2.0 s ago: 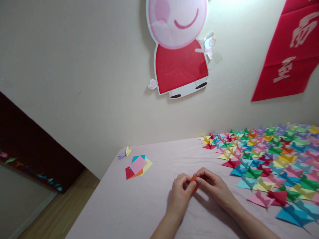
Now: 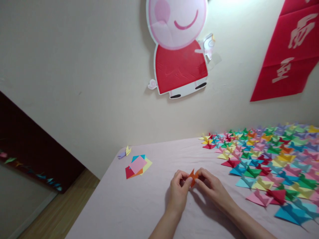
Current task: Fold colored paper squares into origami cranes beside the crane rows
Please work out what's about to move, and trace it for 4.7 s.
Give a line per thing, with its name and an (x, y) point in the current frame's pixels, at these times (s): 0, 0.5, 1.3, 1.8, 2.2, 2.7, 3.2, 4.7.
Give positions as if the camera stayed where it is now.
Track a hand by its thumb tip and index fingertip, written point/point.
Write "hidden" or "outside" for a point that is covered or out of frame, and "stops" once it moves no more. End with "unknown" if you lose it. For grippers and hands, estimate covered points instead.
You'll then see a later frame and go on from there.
left hand: (191, 178)/(191, 181) (191, 179)/(192, 181) (191, 178)/(191, 181) (192, 179)/(192, 180) (193, 180)/(193, 183) (192, 179)/(193, 183) (192, 178)/(192, 181) (196, 183)/(195, 188)
right hand: (194, 178)/(196, 183) (194, 179)/(195, 185) (194, 181)/(196, 187) (195, 179)/(198, 186) (195, 177)/(199, 184) (195, 177)/(200, 185) (193, 180)/(197, 187) (199, 172)/(201, 178)

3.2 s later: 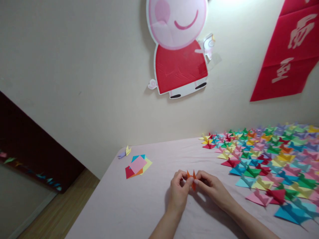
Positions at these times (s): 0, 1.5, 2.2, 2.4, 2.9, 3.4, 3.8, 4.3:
orange origami crane: (192, 179) (194, 181) (197, 182) (203, 186) (195, 179) stops
left hand: (192, 177)/(192, 181) (196, 182)/(194, 188) (197, 183)/(197, 188) (198, 187)/(198, 191) (193, 179)/(193, 183) (194, 179)/(194, 184) (191, 178)/(190, 178) (192, 179)/(192, 180)
right hand: (193, 179)/(197, 187) (199, 172)/(201, 177) (196, 176)/(199, 181) (204, 168)/(206, 173) (197, 174)/(198, 181) (196, 175)/(198, 181) stops

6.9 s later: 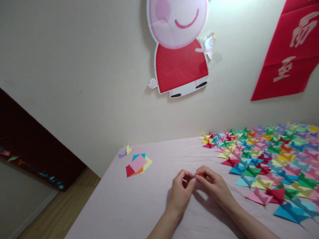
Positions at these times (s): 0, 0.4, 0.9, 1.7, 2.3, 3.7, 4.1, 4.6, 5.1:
orange origami crane: (199, 177) (199, 178) (200, 182) (200, 182) (200, 183) (191, 175) (191, 176) stops
left hand: (194, 180)/(194, 180) (194, 181)/(194, 183) (195, 178)/(196, 182) (194, 179)/(195, 181) (194, 179)/(194, 182) (188, 172)/(188, 179) (188, 173)/(188, 179) (192, 175)/(192, 182) (194, 178)/(193, 182)

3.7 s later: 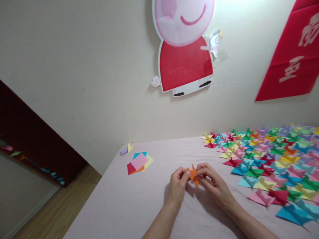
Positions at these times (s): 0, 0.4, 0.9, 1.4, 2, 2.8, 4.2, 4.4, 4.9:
orange origami crane: (193, 175) (193, 175) (196, 177) (196, 176) (194, 173) (195, 172) (198, 180) (196, 178) (194, 170)
left hand: (190, 171)/(190, 178) (190, 172)/(190, 179) (194, 174)/(194, 181) (196, 177)/(195, 181) (195, 175)/(194, 176) (194, 176)/(186, 174) (201, 186)/(197, 189) (198, 182)/(193, 186) (197, 175)/(192, 179)
right hand: (199, 177)/(197, 180) (197, 178)/(197, 178) (197, 175)/(199, 178) (197, 174)/(202, 174) (197, 173)/(198, 177) (196, 174)/(202, 173) (198, 173)/(202, 183) (199, 167)/(200, 176) (193, 164)/(197, 172)

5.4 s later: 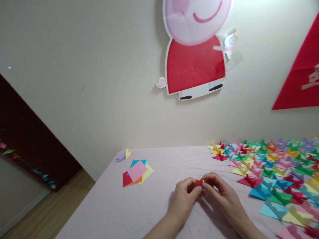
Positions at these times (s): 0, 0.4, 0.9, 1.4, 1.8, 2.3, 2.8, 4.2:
orange origami crane: (199, 183) (201, 182) (200, 182) (199, 183) (198, 182) (198, 183) (198, 181) (202, 189)
left hand: (203, 188)/(203, 189) (200, 183)/(205, 187) (202, 184)/(205, 186) (198, 180)/(203, 189) (199, 182)/(200, 181) (199, 180)/(199, 181) (200, 182)/(197, 180) (201, 186)/(194, 184)
right hand: (203, 184)/(203, 184) (206, 179)/(206, 179) (204, 182)/(204, 185) (205, 185)/(201, 184) (201, 188)/(199, 189) (204, 184)/(200, 187) (199, 188)/(199, 195) (204, 180)/(202, 182)

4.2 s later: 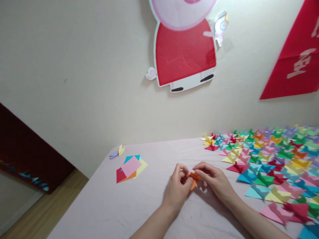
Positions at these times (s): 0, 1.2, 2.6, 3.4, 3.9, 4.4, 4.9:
orange origami crane: (194, 179) (197, 183) (195, 181) (196, 182) (195, 179) (196, 182) (186, 169)
left hand: (193, 176)/(187, 175) (197, 180)/(198, 182) (196, 176)/(196, 180) (198, 179)/(196, 180) (196, 177)/(195, 178) (198, 177)/(196, 180) (187, 170)/(186, 171)
right hand: (195, 170)/(194, 173) (196, 172)/(196, 178) (194, 172)/(194, 175) (196, 171)/(196, 175) (196, 170)/(193, 167) (196, 171)/(196, 177) (194, 177)/(191, 180)

